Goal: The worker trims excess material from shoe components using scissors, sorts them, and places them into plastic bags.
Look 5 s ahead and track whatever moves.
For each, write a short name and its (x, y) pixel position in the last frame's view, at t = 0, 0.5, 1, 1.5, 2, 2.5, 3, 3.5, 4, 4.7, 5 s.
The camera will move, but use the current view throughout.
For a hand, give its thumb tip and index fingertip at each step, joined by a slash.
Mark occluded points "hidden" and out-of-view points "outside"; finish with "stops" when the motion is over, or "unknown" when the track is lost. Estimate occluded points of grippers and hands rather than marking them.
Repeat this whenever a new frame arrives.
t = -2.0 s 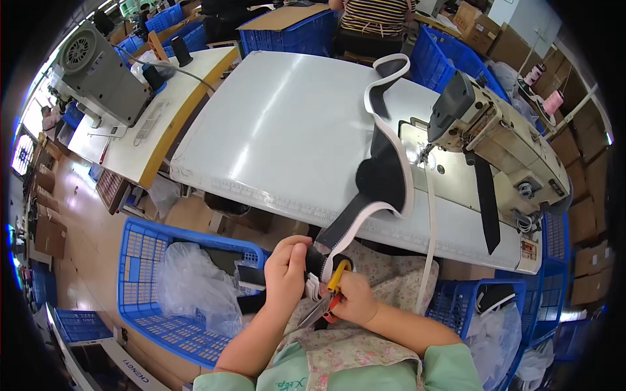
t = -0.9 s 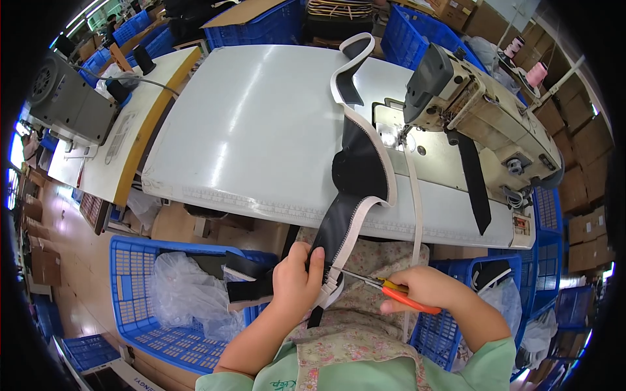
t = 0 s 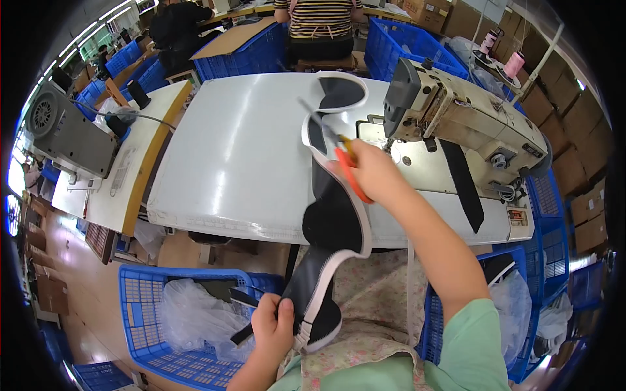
scissors with orange and yellow handles: (339, 149) (300, 269) (323, 313) (385, 294) (388, 295) (357, 160) (311, 198) (319, 318) (355, 298) (371, 278) (389, 308)
chain of black shoe pieces joined by white tape: (335, 205) (330, 166) (335, 186) (339, 192) (342, 192) (332, 205) (302, 209) (321, 186) (321, 185) (325, 199) (322, 196)
stack of long black shoe pieces with white trim: (315, 326) (304, 320) (303, 303) (272, 303) (271, 300) (322, 309) (307, 319) (299, 292) (311, 298) (311, 307) (311, 313)
left hand: (286, 299)/(282, 310) (270, 289)/(283, 303) (303, 256)/(310, 263) (320, 264)/(311, 267) (326, 270)/(315, 269) (308, 289)/(300, 291) (293, 310)/(293, 327) (279, 249)/(291, 269) (303, 250)/(315, 259) (314, 266)/(310, 258) (308, 276)/(301, 270)
right hand: (334, 167)/(354, 161) (304, 267)/(308, 260) (319, 308)/(322, 298) (390, 322)/(408, 297) (387, 318)/(416, 297) (345, 177)/(368, 171) (308, 210)/(314, 202) (321, 312)/(320, 304) (344, 313)/(345, 294) (360, 297)/(369, 283) (390, 328)/(403, 312)

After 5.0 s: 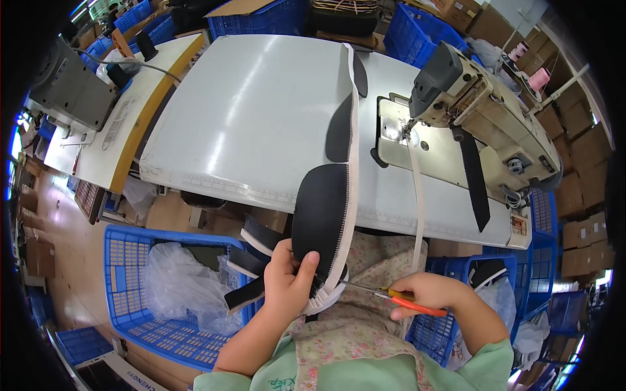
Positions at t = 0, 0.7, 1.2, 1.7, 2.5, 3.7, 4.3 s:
scissors with orange and yellow handles: (391, 296) (383, 292) (436, 207) (404, 193) (330, 278) (366, 287) (369, 200)
chain of black shoe pieces joined by white tape: (340, 166) (339, 167) (331, 156) (342, 166) (321, 150) (342, 168) (331, 163)
stack of long black shoe pieces with white trim: (313, 293) (257, 270) (249, 279) (174, 318) hidden (227, 292) (227, 292)
left hand: (314, 252)/(306, 245) (327, 257)/(315, 252) (343, 254)/(333, 249) (135, 315)/(152, 324) (225, 236)/(239, 230) (303, 256)/(282, 266) (280, 285)/(277, 279)
right hand: (391, 317)/(403, 301) (388, 310)/(396, 310) (413, 240)/(421, 212) (363, 220)/(378, 209) (305, 281)/(316, 269) (366, 310)/(384, 295) (337, 234)/(347, 221)

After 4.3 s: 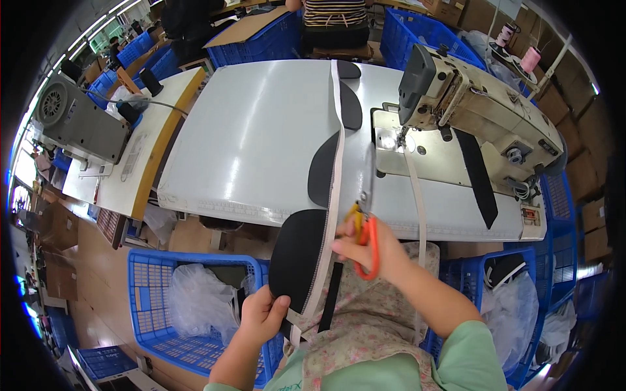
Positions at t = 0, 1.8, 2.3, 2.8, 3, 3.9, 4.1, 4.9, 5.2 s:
scissors with orange and yellow handles: (364, 211) (400, 282) (334, 251) (332, 248) (347, 240) (370, 304) (368, 304) (366, 217) (372, 217)
chain of black shoe pieces joined by white tape: (326, 181) (329, 177) (332, 181) (330, 161) (333, 181) (337, 185) (339, 185) (338, 179) (340, 179)
stack of rounded black shoe pieces with white trim: (291, 330) (292, 316) (285, 295) (300, 304) (300, 311) (305, 310) (303, 310) (289, 323) (289, 325)
left hand: (288, 295)/(286, 290) (290, 278)/(285, 285) (276, 256)/(275, 269) (299, 258)/(293, 270) (297, 276)/(291, 283) (309, 266)/(304, 266) (306, 265)/(302, 267) (288, 284)/(289, 289) unknown
right hand: (336, 245)/(347, 233) (372, 295)/(391, 284) (323, 260)/(334, 256) (312, 270)/(331, 257) (313, 266)/(328, 256) (372, 329)/(381, 309) (369, 327)/(382, 311) (336, 238)/(345, 234) (340, 240)/(348, 234)

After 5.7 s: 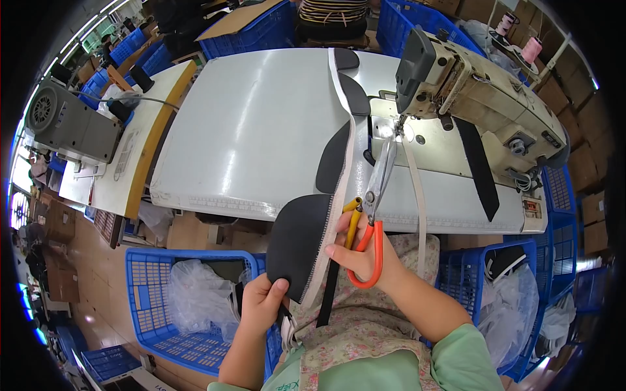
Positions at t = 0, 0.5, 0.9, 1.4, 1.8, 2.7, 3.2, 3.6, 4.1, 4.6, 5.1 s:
scissors with orange and yellow handles: (369, 210) (376, 204) (363, 211) (373, 204) (373, 204) (321, 290) (338, 293) (381, 285) (380, 289) (353, 214) (331, 266)
chain of black shoe pieces joined by white tape: (335, 171) (332, 171) (324, 179) (324, 179) (325, 179) (336, 152) (342, 156) (342, 160) (344, 163) (348, 169) (331, 163)
stack of rounded black shoe pieces with white trim: (288, 326) (289, 332) (285, 327) (291, 330) (292, 330) (304, 291) (306, 303) (306, 298) (304, 297) (272, 317) (306, 278)
left hand: (283, 279)/(289, 288) (286, 282)/(292, 291) (285, 272)/(295, 276) (286, 269)/(298, 273) (285, 270)/(297, 276) (281, 237)/(288, 256) (306, 241)/(305, 254) (312, 250)/(307, 256) (306, 256)/(302, 259) (271, 271)/(273, 288) (289, 231)/(294, 251)
right hand: (331, 250)/(341, 230) (333, 248)/(341, 226) (331, 262)/(336, 234) (334, 262)/(337, 232) (333, 262)/(337, 233) (319, 292)/(323, 283) (341, 310)/(345, 289) (387, 311)/(401, 290) (383, 308)/(398, 298) (333, 230)/(346, 227) (318, 272)/(327, 264)

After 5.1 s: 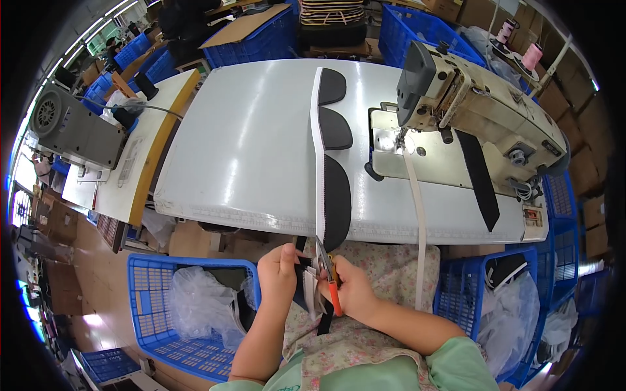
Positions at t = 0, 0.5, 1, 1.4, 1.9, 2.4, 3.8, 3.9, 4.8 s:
scissors with orange and yellow handles: (331, 277) (341, 244) (384, 283) (373, 295) (373, 296) (369, 207) (356, 241) (358, 240) (377, 296)
chain of black shoe pieces joined by white tape: (331, 176) (349, 172) (345, 180) (351, 181) (348, 179) (339, 195) (338, 189) (337, 187) (334, 193)
stack of rounded black shoe pieces with white trim: (306, 288) (304, 300) (305, 305) (308, 305) (309, 304) (301, 330) (310, 305) (311, 304) (309, 300)
left hand: (290, 243)/(294, 262) (294, 267)/(288, 275) (297, 261)/(298, 266) (308, 263)/(299, 275) (306, 262)/(296, 276) (295, 290)/(288, 303) (301, 250)/(304, 265) (303, 252)/(304, 264) (306, 262)/(300, 268)
right hand: (318, 283)/(327, 275) (319, 264)/(338, 253) (372, 303)/(385, 287) (374, 321)/(392, 300) (374, 322)/(396, 301) (344, 237)/(359, 230) (325, 264)/(333, 260) (330, 266)/(339, 262) (383, 313)/(392, 305)

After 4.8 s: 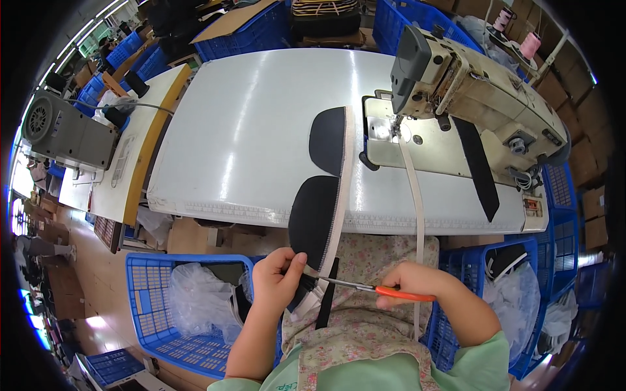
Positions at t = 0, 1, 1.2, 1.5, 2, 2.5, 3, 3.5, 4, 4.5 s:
scissors with orange and yellow handles: (376, 289) (344, 285) (336, 289) (337, 294) (379, 292) (388, 291) (371, 234) (356, 298) (357, 302) (345, 300)
chain of black shoe pieces joined by white tape: (329, 184) (319, 204) (320, 205) (326, 218) (324, 227) (322, 224) (320, 241) hidden hidden hidden
stack of rounded black shoe pieces with white trim: (305, 294) (309, 277) (308, 281) (307, 297) (307, 300) (303, 298) (279, 305) (286, 312) stops
left hand: (302, 255)/(295, 262) (289, 229)/(293, 246) (287, 232)/(294, 248) (307, 242)/(301, 257) (307, 257)/(299, 267) (300, 258)/(290, 271) (272, 264)/(269, 257) (293, 278)/(290, 272) (294, 287)/(291, 277) (293, 286)/(292, 279)
right hand: (382, 307)/(391, 298) (324, 284)/(336, 279) (326, 292)/(335, 282) (337, 309)/(349, 293) (380, 315)/(392, 299) (386, 310)/(407, 297) (343, 244)/(358, 242) (354, 315)/(365, 292) (360, 325)/(360, 302) (346, 324)/(360, 300)

